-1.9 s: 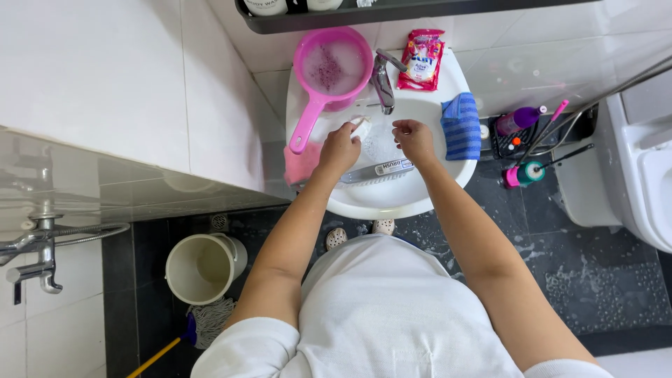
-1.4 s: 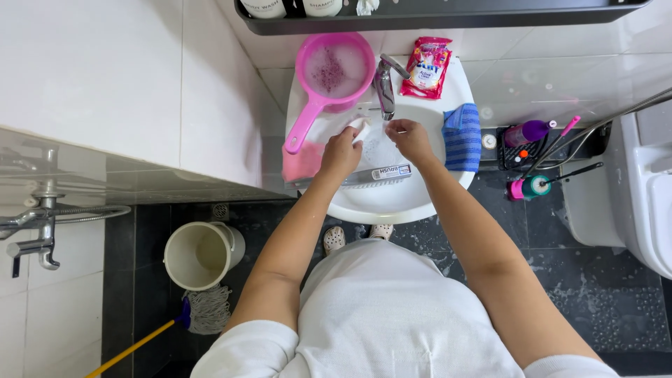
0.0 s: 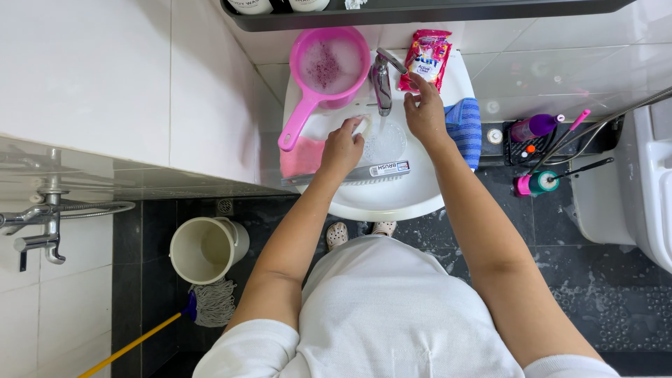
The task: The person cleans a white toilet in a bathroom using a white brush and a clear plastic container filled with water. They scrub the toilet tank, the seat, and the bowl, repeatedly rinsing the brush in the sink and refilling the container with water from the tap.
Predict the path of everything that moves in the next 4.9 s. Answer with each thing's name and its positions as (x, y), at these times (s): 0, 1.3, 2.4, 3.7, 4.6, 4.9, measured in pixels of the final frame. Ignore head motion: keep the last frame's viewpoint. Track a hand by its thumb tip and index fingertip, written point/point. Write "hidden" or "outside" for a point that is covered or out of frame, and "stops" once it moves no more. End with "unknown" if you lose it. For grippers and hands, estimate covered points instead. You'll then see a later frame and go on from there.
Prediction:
white scrub brush: (360, 127) (366, 131) (400, 149) outside outside outside
clear plastic container: (383, 141) (386, 142) (445, 154) outside outside outside
left hand: (360, 136)/(358, 121) (363, 140)/(363, 120) (399, 156)/(403, 140) outside outside outside
right hand: (407, 95)/(412, 73) (400, 146)/(409, 137) (467, 171)/(462, 177) outside outside outside

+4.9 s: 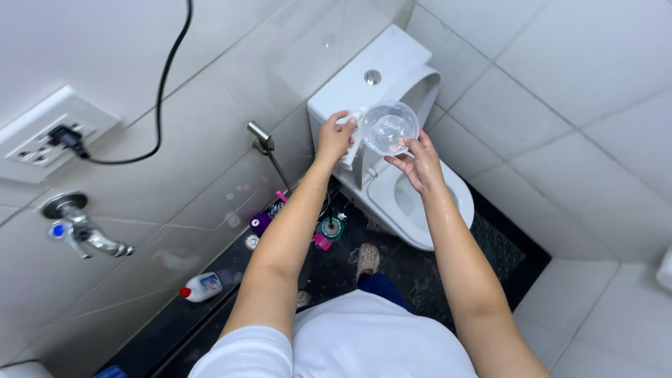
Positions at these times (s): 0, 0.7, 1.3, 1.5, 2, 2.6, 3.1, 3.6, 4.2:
white scrub brush: (353, 136) (370, 66) (411, 44) (412, 49) (387, 91) (382, 108) (366, 129) (357, 148) (322, 109)
clear plastic container: (390, 128) (421, 49) (454, 42) (456, 50) (448, 68) (441, 79) (419, 108) (393, 141) (369, 115)
left hand: (356, 119)/(354, 116) (369, 70)/(367, 61) (411, 37)/(407, 30) (408, 34)/(404, 28) (386, 80)/(384, 74) (379, 103)/(373, 94) (359, 126)/(358, 117) (360, 159)/(359, 150) (316, 110)/(310, 100)
right hand: (406, 138)/(410, 123) (435, 56)/(444, 50) (465, 50)/(474, 48) (469, 59)/(478, 56) (460, 77)/(470, 71) (457, 88)/(467, 78) (430, 118)/(442, 110) (400, 151)/(416, 145) (374, 124)/(397, 117)

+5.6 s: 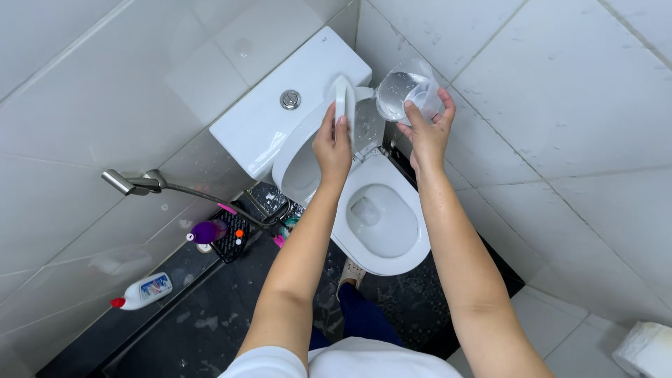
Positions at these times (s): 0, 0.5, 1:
white scrub brush: (343, 105) (328, 145) (343, 134)
clear plastic container: (407, 94) (405, 126) (390, 127)
left hand: (345, 119)/(335, 103) (339, 158)/(337, 147) (353, 145)/(352, 132)
right hand: (410, 103)/(443, 90) (410, 136)/(433, 130) (396, 139)/(418, 132)

